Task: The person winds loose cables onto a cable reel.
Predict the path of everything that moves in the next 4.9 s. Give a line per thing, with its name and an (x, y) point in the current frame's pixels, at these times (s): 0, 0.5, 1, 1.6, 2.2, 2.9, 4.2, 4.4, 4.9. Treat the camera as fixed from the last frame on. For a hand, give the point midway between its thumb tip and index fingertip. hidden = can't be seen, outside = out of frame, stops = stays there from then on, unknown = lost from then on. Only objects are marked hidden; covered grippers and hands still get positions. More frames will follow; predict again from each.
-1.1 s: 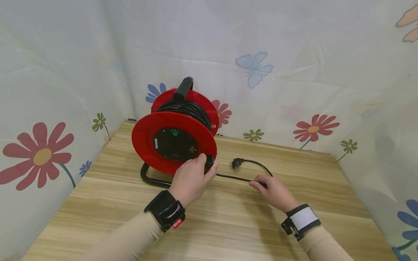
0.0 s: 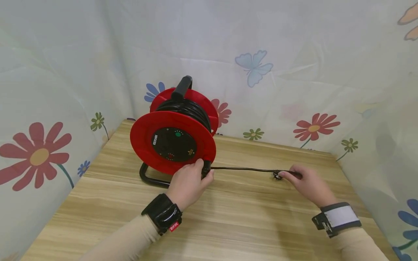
left hand: (210, 172) (208, 175) (200, 179) (197, 180) (196, 180) (191, 182) (174, 181) (173, 181) (164, 175)
right hand: (285, 176) (296, 180) (291, 183) (288, 184) (288, 186) (285, 184) (286, 177) (287, 177) (291, 177)

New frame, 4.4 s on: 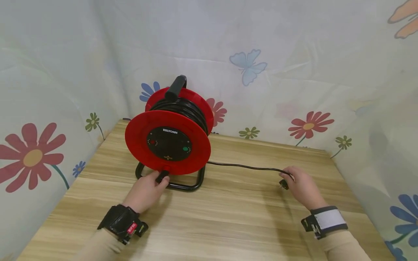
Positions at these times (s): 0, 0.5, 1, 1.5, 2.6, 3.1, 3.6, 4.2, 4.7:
black power cable with plug: (252, 168) (253, 168) (248, 169) (240, 171) (224, 171) (215, 171) (209, 169) stops
left hand: (169, 180) (160, 175) (147, 169) (140, 160) (142, 134) (158, 128) (183, 132) (199, 142) (203, 148)
right hand: (282, 174) (286, 174) (275, 174) (263, 175) (232, 174) (219, 172) (204, 170) (198, 164) (200, 168)

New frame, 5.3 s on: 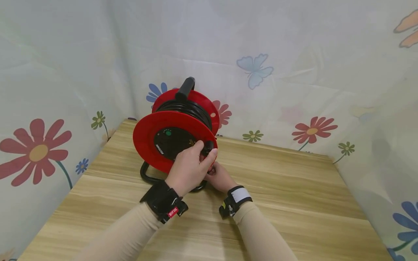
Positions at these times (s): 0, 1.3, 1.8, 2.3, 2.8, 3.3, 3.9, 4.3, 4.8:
left hand: (214, 154) (212, 173) (208, 178) (202, 182) (195, 184) (191, 184) (184, 184) (179, 182) (173, 180)

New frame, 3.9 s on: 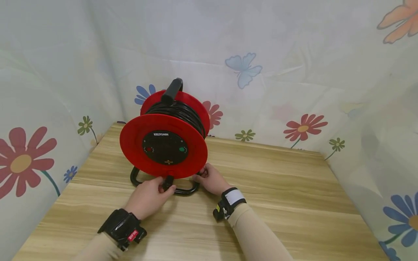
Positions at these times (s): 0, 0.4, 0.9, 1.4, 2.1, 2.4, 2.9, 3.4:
left hand: (175, 187) (171, 185) (164, 184) (157, 182) (141, 175) (137, 171) (134, 167) (131, 161)

